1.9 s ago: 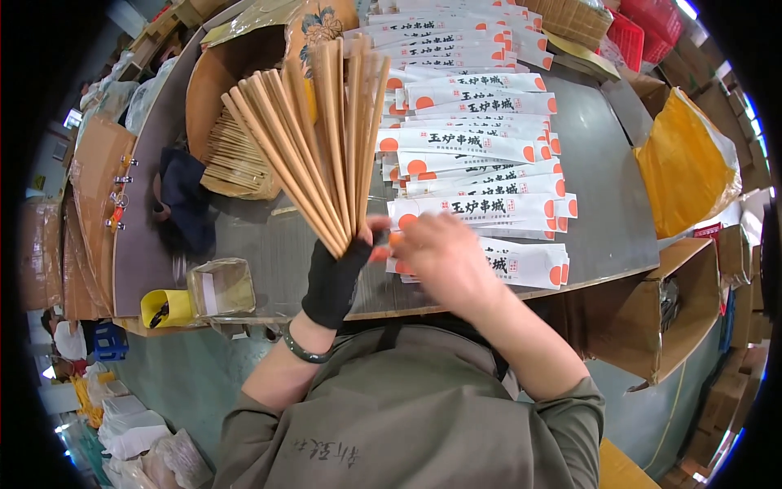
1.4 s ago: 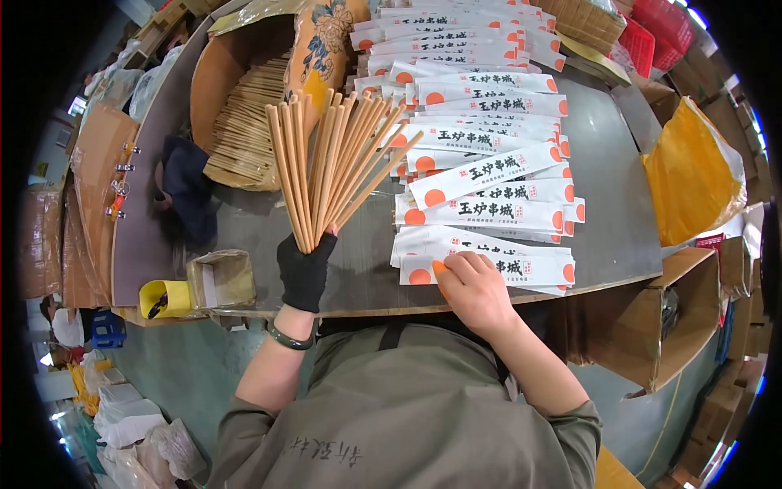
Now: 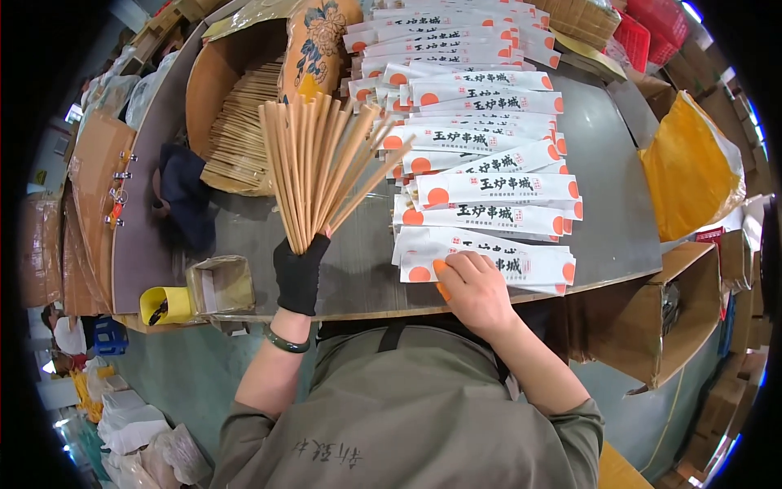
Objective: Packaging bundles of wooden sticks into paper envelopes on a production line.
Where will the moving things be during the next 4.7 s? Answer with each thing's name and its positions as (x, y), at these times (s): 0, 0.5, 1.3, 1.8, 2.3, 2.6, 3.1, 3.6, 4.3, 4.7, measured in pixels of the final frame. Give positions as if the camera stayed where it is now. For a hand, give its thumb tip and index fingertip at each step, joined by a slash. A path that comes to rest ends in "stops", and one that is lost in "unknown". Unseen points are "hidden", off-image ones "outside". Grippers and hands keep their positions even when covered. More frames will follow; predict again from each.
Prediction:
bundle of wooden chopsticks: (313, 165) (328, 198) (341, 136) (310, 169) (320, 193) (339, 173) (322, 169) (317, 189) (307, 146) (332, 169)
white printed paper sleeve: (486, 267) (476, 240) (429, 233) (481, 167) (481, 167) (481, 167) (481, 167) (481, 167) hidden hidden
white printed paper sleeve: hidden hidden hidden (488, 266) (477, 234) (438, 256) (485, 149) (485, 149) (485, 149) hidden
white printed paper sleeve: hidden hidden hidden hidden hidden hidden (484, 264) (470, 239) (460, 183) (473, 180)
left hand: (323, 229)/(321, 229) (313, 260)/(308, 248) (365, 217)/(371, 207) (326, 230)/(324, 227) (313, 261)/(307, 250) (349, 250)/(348, 239) (334, 232)/(332, 232) (316, 249)/(308, 246) (330, 220)/(331, 211) (340, 228)/(335, 227)
right hand: (443, 281)/(439, 266) (459, 250)/(471, 248) (415, 240)/(411, 222) (445, 285)/(440, 267) (459, 245)/(474, 244) (421, 262)/(418, 252) (445, 284)/(437, 265) (454, 248)/(469, 250) (483, 217)/(479, 186) (458, 239)/(452, 190)

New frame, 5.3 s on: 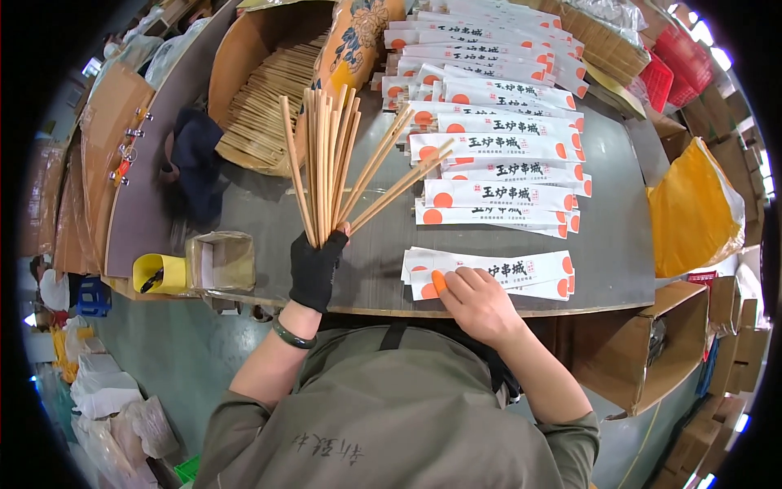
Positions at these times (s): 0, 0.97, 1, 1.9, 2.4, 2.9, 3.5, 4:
bundle of wooden chopsticks: (335, 165) (325, 206) (325, 206) (327, 168) (328, 192) (354, 199) (324, 156) (305, 166)
white printed paper sleeve: (489, 275) (503, 266) (503, 266) (469, 215) stops
white printed paper sleeve: hidden hidden hidden (486, 275) (482, 248) (483, 249) (456, 226) (456, 226)
left hand: (343, 229)/(343, 229) (305, 270)/(300, 261) (305, 271)/(299, 261) (329, 230)/(329, 229) (321, 257)/(316, 249) (331, 257)/(332, 243) (338, 219)/(343, 217) (324, 226)/(319, 221)
right hand: (451, 302)/(440, 281) (454, 274)/(462, 269) (454, 276)/(461, 269) (446, 287)/(444, 274) (464, 253)/(475, 257) (461, 258)/(460, 246) (449, 295)/(438, 269) (448, 296)/(443, 281)

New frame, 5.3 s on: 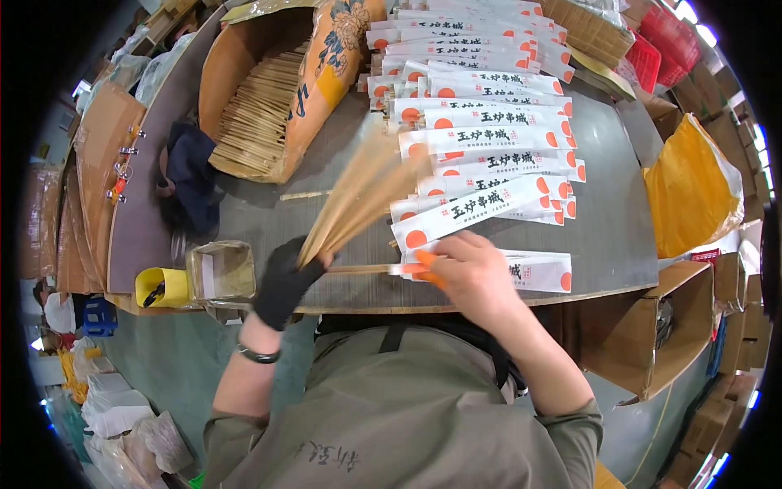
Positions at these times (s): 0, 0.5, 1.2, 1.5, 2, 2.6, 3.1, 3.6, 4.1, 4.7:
bundle of wooden chopsticks: (354, 196) (341, 172) (341, 208) (334, 157) (346, 163) (345, 207) (370, 136) (339, 172) (345, 211) (312, 135)
white printed paper sleeve: (458, 269) (479, 195) (479, 195) (479, 195) (479, 195) hidden hidden hidden hidden hidden
white printed paper sleeve: hidden (484, 268) (477, 253) (443, 261) (497, 202) (497, 202) (497, 202) (497, 202) hidden hidden
white printed paper sleeve: hidden hidden hidden hidden (490, 271) (480, 243) (427, 250) (474, 212) stops
white printed paper sleeve: hidden hidden hidden hidden hidden hidden hidden (489, 280) (485, 243) (471, 197)
left hand: (333, 263)/(334, 254) (338, 230)/(341, 230) (310, 260)/(306, 248) (348, 236)/(361, 224) (339, 221)/(344, 224) (324, 262)/(322, 262) (366, 217)/(377, 215) (335, 229)/(339, 227) (319, 262)/(320, 258) (342, 202)/(357, 199)
right hand: (422, 277)/(423, 262) (444, 294)/(440, 278) (461, 258)/(470, 259) (415, 273)/(415, 262) (448, 291)/(444, 272) (468, 251)/(479, 252) (414, 258)/(409, 242) (447, 289)/(444, 276) (470, 253)/(482, 254) (441, 232)/(445, 191)

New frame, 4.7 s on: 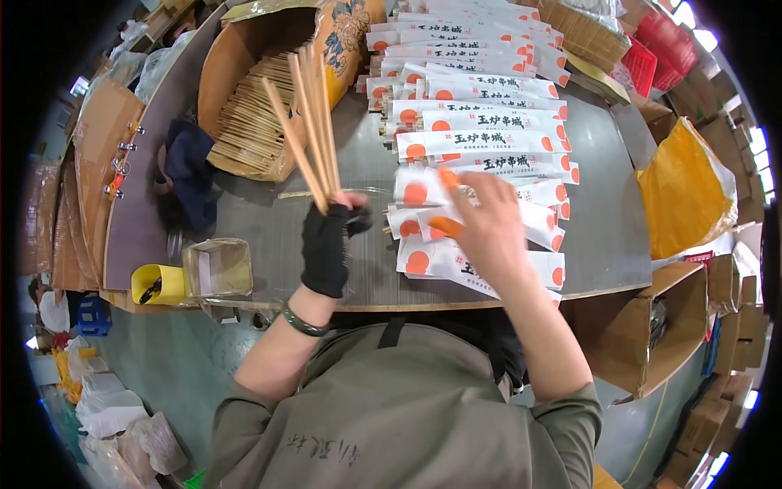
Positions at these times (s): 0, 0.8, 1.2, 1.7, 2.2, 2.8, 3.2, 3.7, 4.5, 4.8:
bundle of wooden chopsticks: (313, 132) (354, 190) (339, 196) (354, 240) (350, 231) (333, 145) (351, 197) (347, 238) (347, 167) (350, 187)
white printed paper sleeve: (470, 196) (488, 186) (488, 186) (488, 186) (488, 186) (488, 186) (488, 186) (488, 186) hidden hidden
white printed paper sleeve: hidden (489, 271) (489, 273) (476, 252) (476, 255) (484, 204) (523, 190) stops
white printed paper sleeve: hidden hidden hidden hidden hidden hidden (486, 269) (481, 247) (486, 197) (486, 197)
left hand: (341, 199)/(356, 196) (341, 245)/(345, 239) (320, 249)/(323, 245) (321, 269)/(314, 267) (313, 267)/(306, 264) (349, 210)/(360, 217) (338, 237)/(340, 235) (315, 266)/(312, 267) (328, 218)/(331, 216) (327, 242)/(335, 241)
right hand: (440, 230)/(444, 189) (449, 289)/(444, 274) (446, 279)/(450, 266) (462, 257)/(473, 258) (464, 262)/(472, 260) (444, 233)/(447, 212) (442, 284)/(439, 271) (464, 251)/(474, 250) (446, 287)/(443, 272) (448, 271)/(455, 264)

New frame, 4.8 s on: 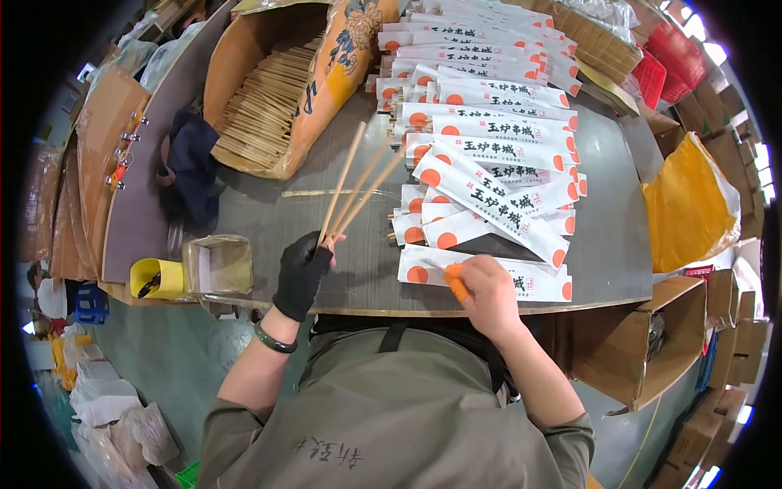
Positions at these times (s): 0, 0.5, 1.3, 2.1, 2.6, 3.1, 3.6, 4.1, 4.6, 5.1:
bundle of wooden chopsticks: (354, 189) (364, 259) (262, 110) hidden hidden hidden hidden hidden hidden hidden
thick bundle of wooden chopsticks: hidden hidden hidden (279, 121) (364, 184) (376, 211) (387, 218) (396, 233) (366, 218) (390, 256)
white printed paper sleeve: (486, 276) (494, 261) (500, 160) (499, 150) stops
single wooden chopstick: hidden hidden hidden hidden hidden hidden hidden (448, 251) (600, 368) hidden
left hand: (329, 245)/(337, 243) (322, 276)/(323, 263) (272, 118)/(256, 135) (265, 100)/(269, 105) (381, 220)/(360, 197) (385, 267)/(377, 237) (379, 280)/(373, 252) (377, 283)/(371, 250) (368, 269)/(356, 231) (363, 279)/(368, 243)
right hand: (450, 278)/(457, 272) (469, 267)/(475, 258) (504, 182)/(490, 153) (487, 176)/(484, 150) (322, 221)/(371, 130) (325, 248)/(339, 186) (473, 224)/(480, 197) (515, 243)/(524, 230) (643, 376)/(643, 377) (564, 279)/(571, 264)

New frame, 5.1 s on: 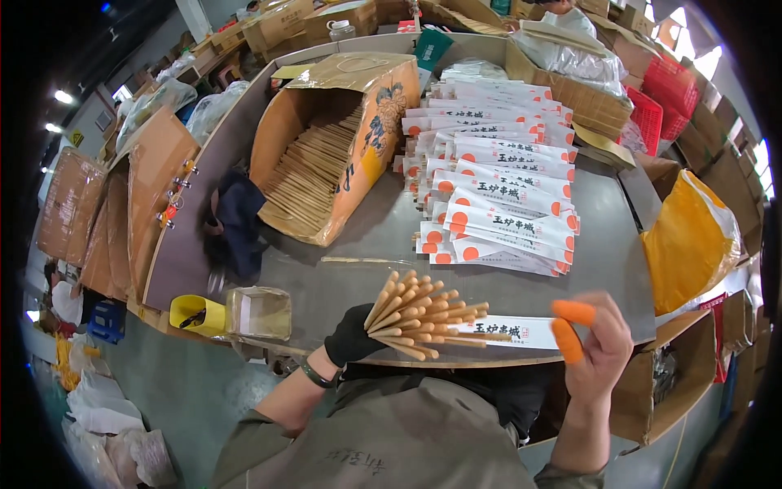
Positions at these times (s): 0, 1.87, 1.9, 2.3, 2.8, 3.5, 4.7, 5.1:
thick bundle of wooden chopsticks: (412, 315) (441, 322) (438, 323) (401, 301) (370, 257) (377, 253) (353, 269) (372, 220)
white printed paper sleeve: (495, 331) (495, 331) (495, 331) (495, 331) (495, 331) (486, 327) (490, 318) (488, 284)
left hand: (388, 334)/(392, 305) (408, 325)/(406, 303) (409, 325)/(406, 304) (404, 323)/(397, 309) (397, 318)/(408, 299) (389, 318)/(388, 309) (334, 322)/(325, 299) (398, 293)/(396, 284)
right hand: (548, 322)/(552, 309) (426, 363)/(467, 283) (406, 349)/(450, 269) (366, 321)/(377, 269) (467, 349)/(463, 328) (464, 347)/(455, 330) (475, 324)/(486, 323) (457, 315)/(457, 291)

